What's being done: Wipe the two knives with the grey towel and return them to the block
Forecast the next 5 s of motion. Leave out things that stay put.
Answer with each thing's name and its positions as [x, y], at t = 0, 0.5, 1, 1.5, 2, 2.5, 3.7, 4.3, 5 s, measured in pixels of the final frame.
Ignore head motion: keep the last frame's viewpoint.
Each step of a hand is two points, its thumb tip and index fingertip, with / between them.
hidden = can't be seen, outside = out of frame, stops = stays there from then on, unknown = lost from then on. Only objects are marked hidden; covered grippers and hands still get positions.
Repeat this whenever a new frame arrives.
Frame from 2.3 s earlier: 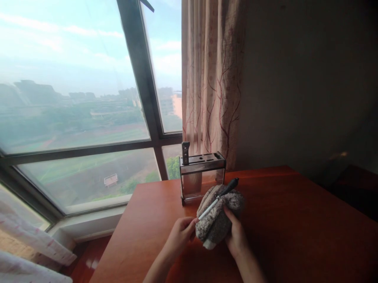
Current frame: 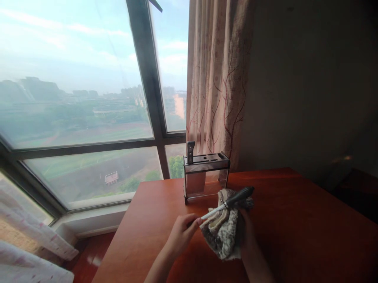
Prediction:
black-handled sharpening steel: [223, 207] [223, 205] [227, 208] [225, 216] [228, 217] [229, 218] [227, 216] [228, 220] [226, 216]
grey fluffy towel: [227, 218] [231, 213] [228, 213] [240, 209] [248, 207] [242, 211] [241, 212] [242, 213] [250, 210]
left hand: [202, 219]/[198, 233] [203, 220]/[202, 228] [209, 225]/[203, 238] [209, 227]/[205, 238] [207, 226]/[208, 228] [212, 228]/[214, 247] [208, 226]/[207, 238] [208, 225]/[202, 245] [204, 224]/[203, 224]

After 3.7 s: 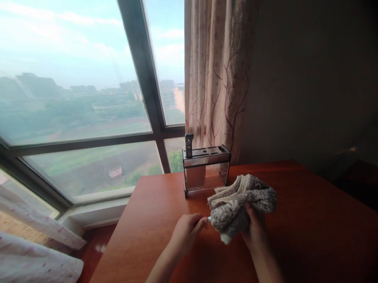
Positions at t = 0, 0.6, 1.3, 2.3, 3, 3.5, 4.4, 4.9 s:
black-handled sharpening steel: [227, 209] [228, 213] [226, 209] [229, 212] [215, 198] [222, 205] [205, 186] [226, 197]
grey fluffy towel: [241, 205] [242, 207] [251, 203] [249, 205] [250, 204] [226, 208] [220, 213] [220, 216]
left hand: [208, 219]/[207, 231] [208, 219]/[202, 238] [204, 217]/[202, 217] [211, 220]/[210, 243] [198, 211]/[196, 216] [205, 222]/[208, 223] [198, 207]/[199, 210] [211, 223]/[215, 227]
right hand: [245, 201]/[246, 191] [251, 202]/[248, 192] [256, 196]/[259, 194] [271, 200]/[251, 193] [271, 201]/[256, 191] [238, 203]/[233, 195] [225, 200]/[222, 197] [222, 208]/[221, 202]

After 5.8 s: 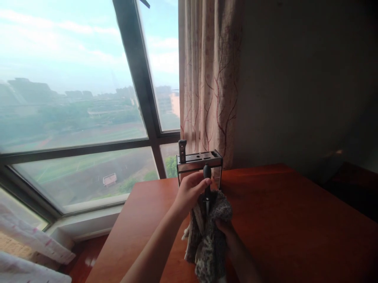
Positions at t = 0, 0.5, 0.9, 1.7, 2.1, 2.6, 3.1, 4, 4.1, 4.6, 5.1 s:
black-handled sharpening steel: [207, 201] [214, 202] [215, 199] [195, 127] [189, 118] [191, 126] [198, 150] [198, 155] stops
left hand: [212, 181]/[212, 177] [220, 185]/[218, 182] [223, 184]/[221, 179] [194, 100]/[193, 97] [186, 95]/[182, 89] [188, 106]/[185, 98] [199, 135]/[200, 125] [200, 142]/[201, 133] [202, 141]/[205, 131] [202, 210]/[195, 195] [189, 216]/[189, 205]
right hand: [214, 220]/[208, 211] [210, 227]/[208, 211] [211, 218]/[212, 205] [208, 215]/[207, 209] [207, 209]/[203, 208] [207, 208]/[203, 208] [207, 208]/[202, 207] [206, 211]/[201, 209] [208, 211]/[202, 208] [220, 211]/[209, 211] [221, 210]/[211, 210]

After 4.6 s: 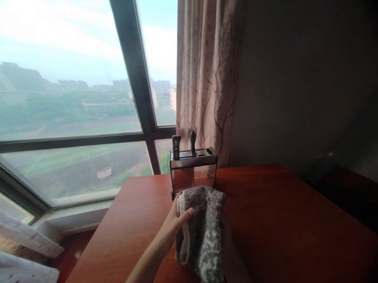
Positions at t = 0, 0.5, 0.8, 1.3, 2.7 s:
grey fluffy towel: [200, 230] [192, 228] [197, 233] [199, 233] [236, 222]
left hand: [194, 208]/[188, 192] [180, 214]/[181, 202] [182, 219]/[181, 203] [180, 269]/[200, 242] [227, 236]/[223, 212]
right hand: [212, 209]/[201, 209] [213, 208]/[204, 207] [214, 217]/[212, 207] [216, 212]/[217, 204] [249, 208]/[242, 197]

